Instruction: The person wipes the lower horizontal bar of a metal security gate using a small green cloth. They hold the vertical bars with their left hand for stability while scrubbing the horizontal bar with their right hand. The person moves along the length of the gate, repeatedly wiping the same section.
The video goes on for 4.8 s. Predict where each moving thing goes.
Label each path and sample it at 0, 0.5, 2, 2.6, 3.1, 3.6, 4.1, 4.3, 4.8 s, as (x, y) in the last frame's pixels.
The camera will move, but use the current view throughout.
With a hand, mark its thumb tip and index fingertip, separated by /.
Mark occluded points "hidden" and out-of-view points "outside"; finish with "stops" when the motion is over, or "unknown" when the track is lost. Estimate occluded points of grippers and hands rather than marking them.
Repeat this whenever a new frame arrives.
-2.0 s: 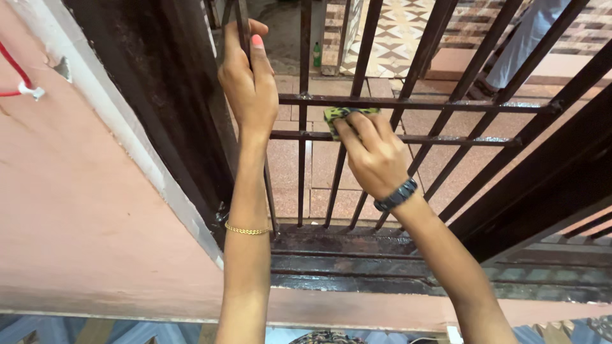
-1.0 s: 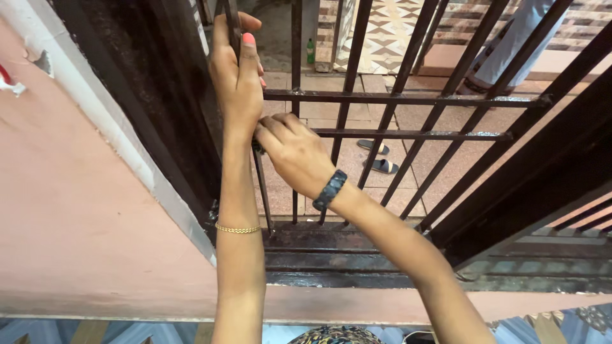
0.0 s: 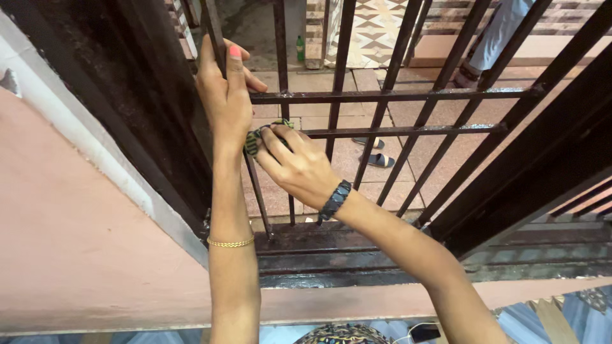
green and black patterned cloth: (260, 137) (381, 138) (328, 136) (464, 132) (482, 123) (489, 138) (483, 154) (485, 150) (485, 138)
left hand: (235, 45)/(238, 50) (234, 44)/(237, 50) (234, 47)/(235, 46) (278, 65)/(231, 24) (451, 41)/outside (407, 41)/(396, 36) (408, 53)/(404, 38) stops
right hand: (270, 157)/(262, 142) (380, 141)/(387, 140) (330, 150)/(332, 146) (478, 148)/(469, 134) (482, 146)/(487, 117) (472, 151)/(488, 135) (476, 169)/(477, 171) (471, 157)/(486, 160) (464, 133)/(463, 122)

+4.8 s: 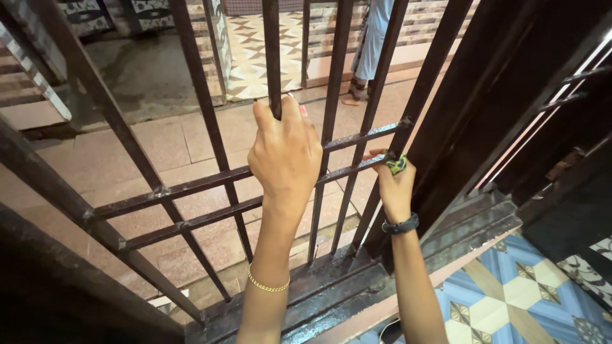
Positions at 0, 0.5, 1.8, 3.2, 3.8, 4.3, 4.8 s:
green and black patterned cloth: (396, 164) (381, 190) (391, 170) (376, 188) (366, 205) (355, 246) (386, 187)
left hand: (304, 115)/(292, 103) (306, 111)/(297, 102) (308, 107)/(293, 98) (296, 106)/(284, 111) (294, 110)/(282, 113) (299, 111)/(285, 113) (307, 108)/(295, 107)
right hand: (377, 163)/(373, 153) (367, 182)/(365, 180) (370, 162)/(378, 144) (359, 178)/(360, 169) (352, 192)/(347, 190) (342, 238)/(339, 239) (365, 179)/(371, 166)

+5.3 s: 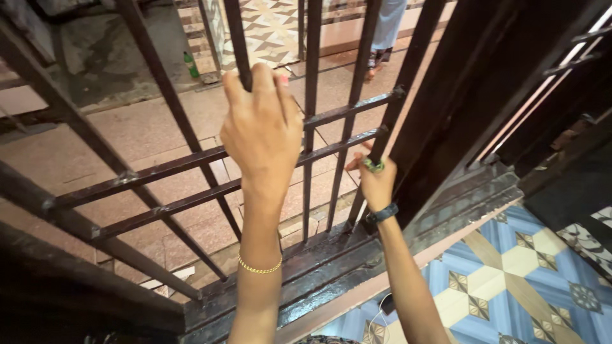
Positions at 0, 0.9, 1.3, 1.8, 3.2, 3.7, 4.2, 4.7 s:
green and black patterned cloth: (374, 165) (356, 223) (377, 165) (376, 165) (387, 148) (368, 192) (361, 224) (391, 150)
left hand: (279, 78)/(266, 75) (282, 78)/(272, 80) (284, 77)/(271, 74) (288, 77)/(273, 75) (296, 79)/(272, 64) (301, 81)/(277, 67) (303, 81)/(279, 65) (296, 79)/(274, 64)
right hand: (357, 153)/(359, 143) (343, 216)/(341, 213) (356, 158)/(361, 146) (357, 152)/(358, 143) (367, 140)/(366, 121) (352, 186)/(350, 174) (346, 217)/(344, 214) (370, 140)/(379, 119)

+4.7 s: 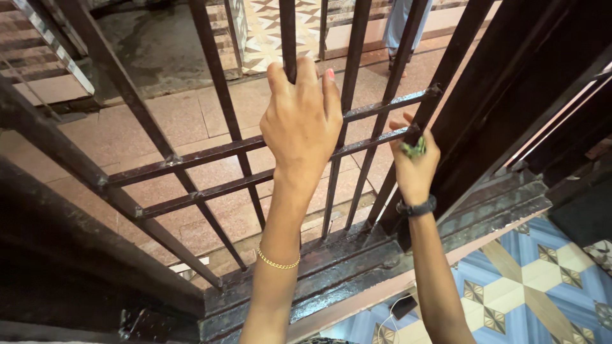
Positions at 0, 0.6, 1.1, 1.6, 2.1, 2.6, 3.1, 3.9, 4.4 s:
green and black patterned cloth: (414, 148) (390, 180) (375, 213) (376, 213) (414, 139) (386, 194) (369, 225) (377, 149) (361, 181)
left hand: (328, 72)/(308, 57) (319, 73)/(305, 76) (319, 72)/(303, 63) (324, 70)/(309, 60) (328, 74)/(309, 61) (330, 73)/(307, 54) (326, 72)/(307, 59) stops
right hand: (393, 138)/(404, 117) (372, 169)/(369, 164) (360, 204)/(358, 201) (360, 207)/(359, 203) (389, 124)/(395, 110) (366, 186)/(367, 180) (357, 222)/(365, 212) (349, 135)/(348, 127) (346, 171)/(341, 175)

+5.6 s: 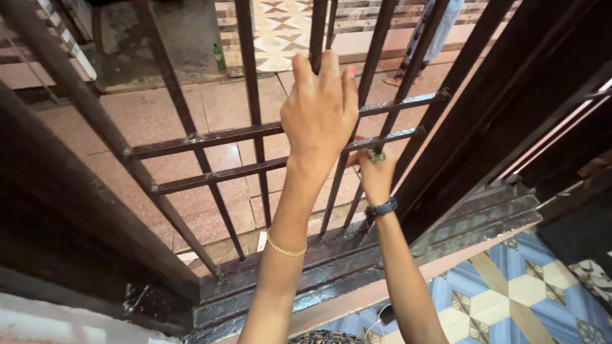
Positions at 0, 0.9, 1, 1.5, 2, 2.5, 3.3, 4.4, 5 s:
green and black patterned cloth: (376, 156) (353, 211) (364, 189) (362, 183) (350, 214) (363, 186) (349, 208) (347, 215) (374, 176)
left hand: (350, 71)/(332, 59) (348, 70)/(331, 56) (348, 71)/(331, 55) (348, 72)/(329, 59) (351, 74)/(333, 56) (348, 69)/(329, 52) (345, 71)/(325, 56) (343, 79)/(317, 58) (350, 97)/(327, 86)
right hand: (358, 145)/(355, 138) (337, 208)/(338, 202) (343, 184)/(349, 167) (347, 174)/(343, 177) (337, 208)/(334, 208) (347, 183)/(346, 172) (338, 199)/(335, 197) (336, 212)/(336, 205) (361, 160)/(374, 150)

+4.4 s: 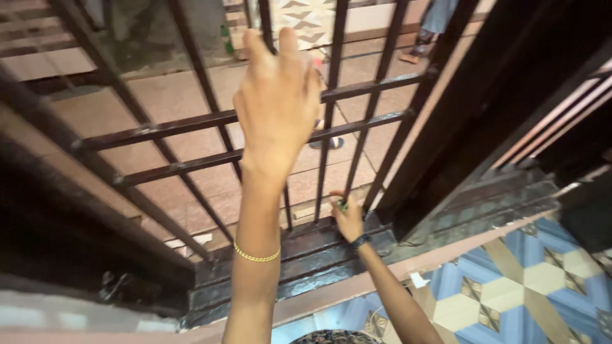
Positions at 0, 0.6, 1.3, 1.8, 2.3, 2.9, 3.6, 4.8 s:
green and black patterned cloth: (343, 204) (355, 165) (328, 173) (322, 207) (325, 202) (328, 183) (325, 211) (325, 200)
left hand: (313, 60)/(284, 37) (322, 80)/(298, 69) (317, 81)/(293, 69) (318, 81)/(295, 65) (316, 76)/(292, 64) (318, 78)/(296, 65) (329, 78)/(304, 61) (320, 75)/(298, 66)
right hand: (332, 200)/(332, 194) (341, 148)/(356, 137) (311, 155)/(308, 157) (310, 195)/(308, 193) (309, 191)/(308, 189) (312, 168)/(310, 170) (310, 204)/(309, 204) (309, 191)/(309, 192)

